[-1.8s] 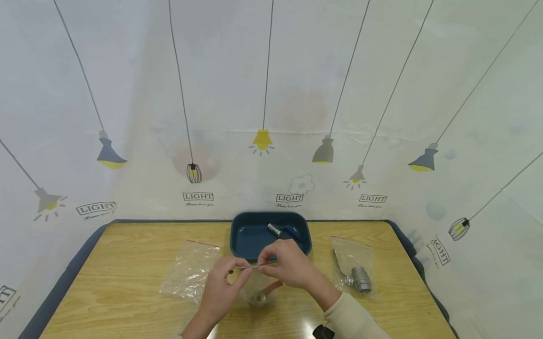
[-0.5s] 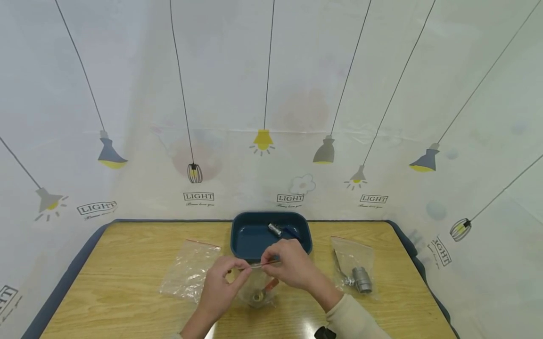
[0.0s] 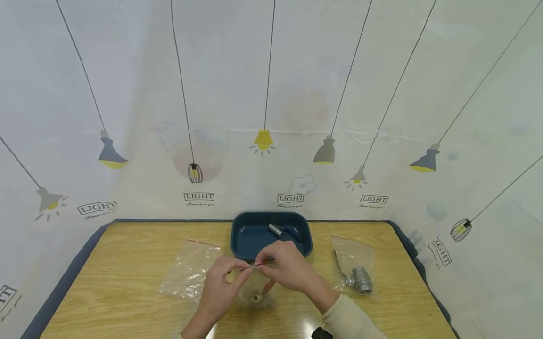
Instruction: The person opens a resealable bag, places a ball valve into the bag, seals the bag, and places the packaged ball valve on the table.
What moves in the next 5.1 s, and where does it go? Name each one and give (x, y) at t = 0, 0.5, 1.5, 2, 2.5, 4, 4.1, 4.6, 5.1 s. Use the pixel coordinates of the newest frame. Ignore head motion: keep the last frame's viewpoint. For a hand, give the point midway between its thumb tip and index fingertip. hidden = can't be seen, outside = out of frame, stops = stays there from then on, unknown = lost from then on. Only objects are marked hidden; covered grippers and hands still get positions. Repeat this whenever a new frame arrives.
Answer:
right hand: (257, 262) (258, 260) (257, 262) (258, 261) (260, 262) (258, 262) (259, 262) (266, 261) (271, 260)

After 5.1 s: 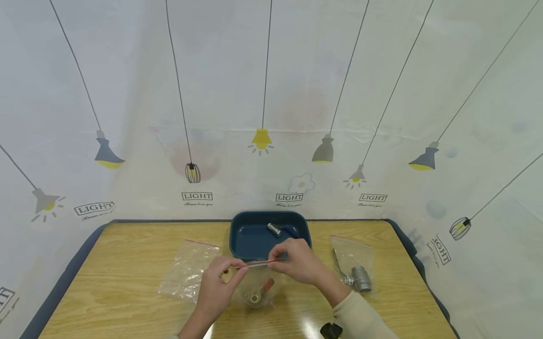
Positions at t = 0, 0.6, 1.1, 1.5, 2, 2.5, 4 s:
right hand: (269, 260) (276, 258) (281, 257) (283, 256) (283, 256) (282, 257) (276, 257)

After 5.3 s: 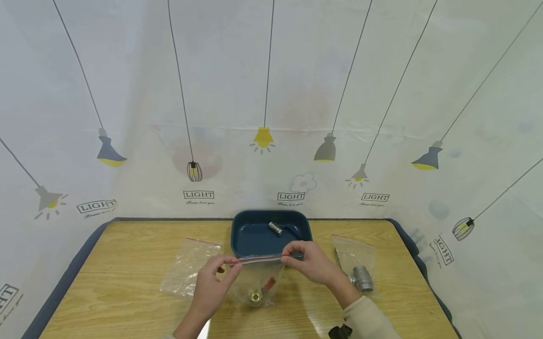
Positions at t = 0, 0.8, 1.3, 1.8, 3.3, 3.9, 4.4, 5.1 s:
left hand: (243, 258) (270, 259) (273, 260) (271, 261) (272, 261) (267, 261) (264, 261) (260, 261)

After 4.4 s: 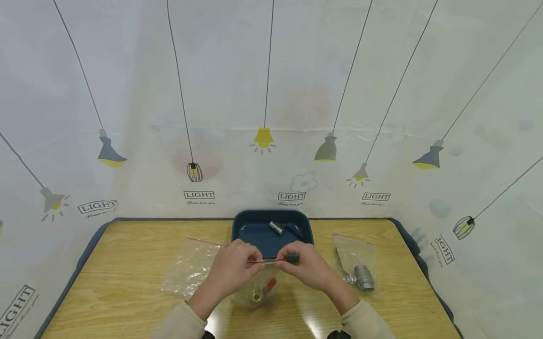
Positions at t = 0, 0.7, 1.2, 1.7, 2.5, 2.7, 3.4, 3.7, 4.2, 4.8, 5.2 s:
left hand: (264, 261) (260, 261) (260, 261) (257, 262) (255, 261) (254, 261) (248, 260) (245, 260) (237, 261) stops

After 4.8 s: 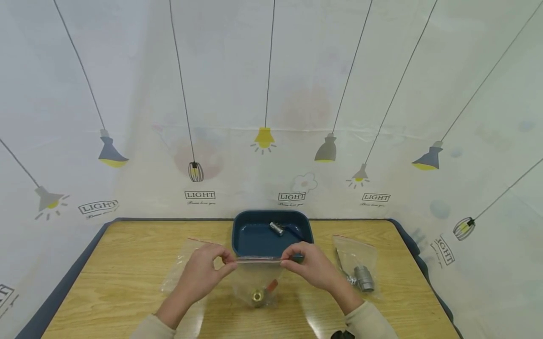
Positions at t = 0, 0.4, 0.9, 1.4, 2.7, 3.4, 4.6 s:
left hand: (238, 260) (238, 259) (268, 259) (273, 260) (268, 259) (256, 261) (233, 261)

